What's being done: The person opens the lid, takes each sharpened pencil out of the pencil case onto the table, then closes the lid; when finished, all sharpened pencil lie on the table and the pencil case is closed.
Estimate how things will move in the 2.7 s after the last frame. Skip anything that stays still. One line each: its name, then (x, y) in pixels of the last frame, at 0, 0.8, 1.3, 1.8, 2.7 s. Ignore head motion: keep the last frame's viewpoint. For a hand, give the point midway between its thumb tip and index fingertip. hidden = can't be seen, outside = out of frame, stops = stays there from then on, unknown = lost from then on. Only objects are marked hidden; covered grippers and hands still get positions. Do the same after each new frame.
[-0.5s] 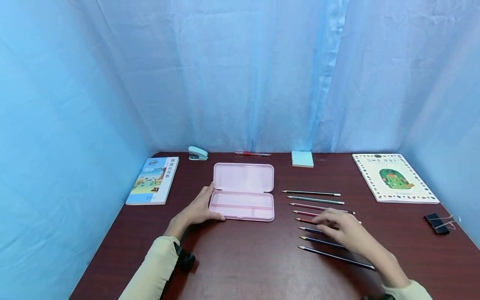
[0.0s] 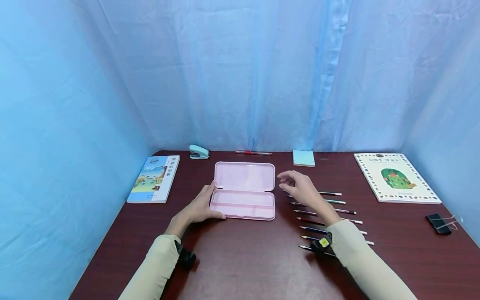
right hand: (282, 181) (275, 173) (271, 196) stops

